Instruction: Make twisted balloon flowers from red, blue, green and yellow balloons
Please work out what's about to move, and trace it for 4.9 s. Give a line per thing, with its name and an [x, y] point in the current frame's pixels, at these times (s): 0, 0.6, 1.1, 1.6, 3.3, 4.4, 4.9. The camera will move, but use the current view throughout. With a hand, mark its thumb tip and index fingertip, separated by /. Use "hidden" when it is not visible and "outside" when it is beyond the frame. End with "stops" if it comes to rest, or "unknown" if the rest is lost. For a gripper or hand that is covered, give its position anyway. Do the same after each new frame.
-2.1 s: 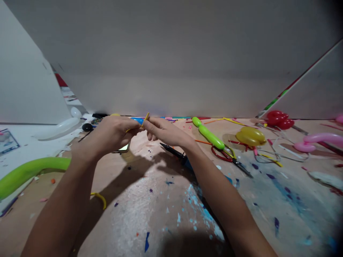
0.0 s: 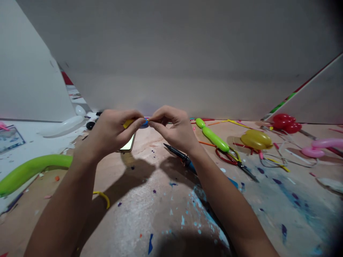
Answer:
long yellow balloon: [128, 124] [129, 126] [127, 128] [129, 126] [115, 153] [134, 155] [131, 155]
smartphone: [128, 143] [128, 143] [128, 143] [128, 143] [150, 135] [173, 150] [171, 152]
left hand: [144, 122]/[144, 124] [143, 125]/[142, 125] [142, 126]/[142, 127] [144, 124]/[144, 125] [139, 132]/[136, 131] [164, 142]/[165, 142] [160, 137]/[159, 137]
right hand: [148, 122]/[150, 124] [145, 119]/[149, 127] [144, 124]/[146, 131] [146, 119]/[150, 126] [150, 126]/[146, 128] [178, 156]/[175, 140] [174, 161]/[170, 142]

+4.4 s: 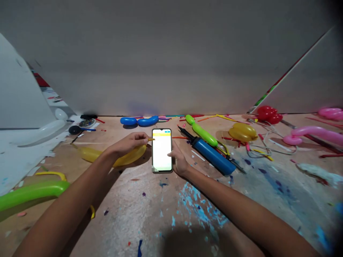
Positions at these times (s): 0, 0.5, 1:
left hand: [151, 142]/[152, 143] [145, 137]/[146, 138] [148, 136]/[146, 138]
right hand: [167, 155]/[163, 139] [162, 161]/[157, 141] [164, 163]/[157, 143]

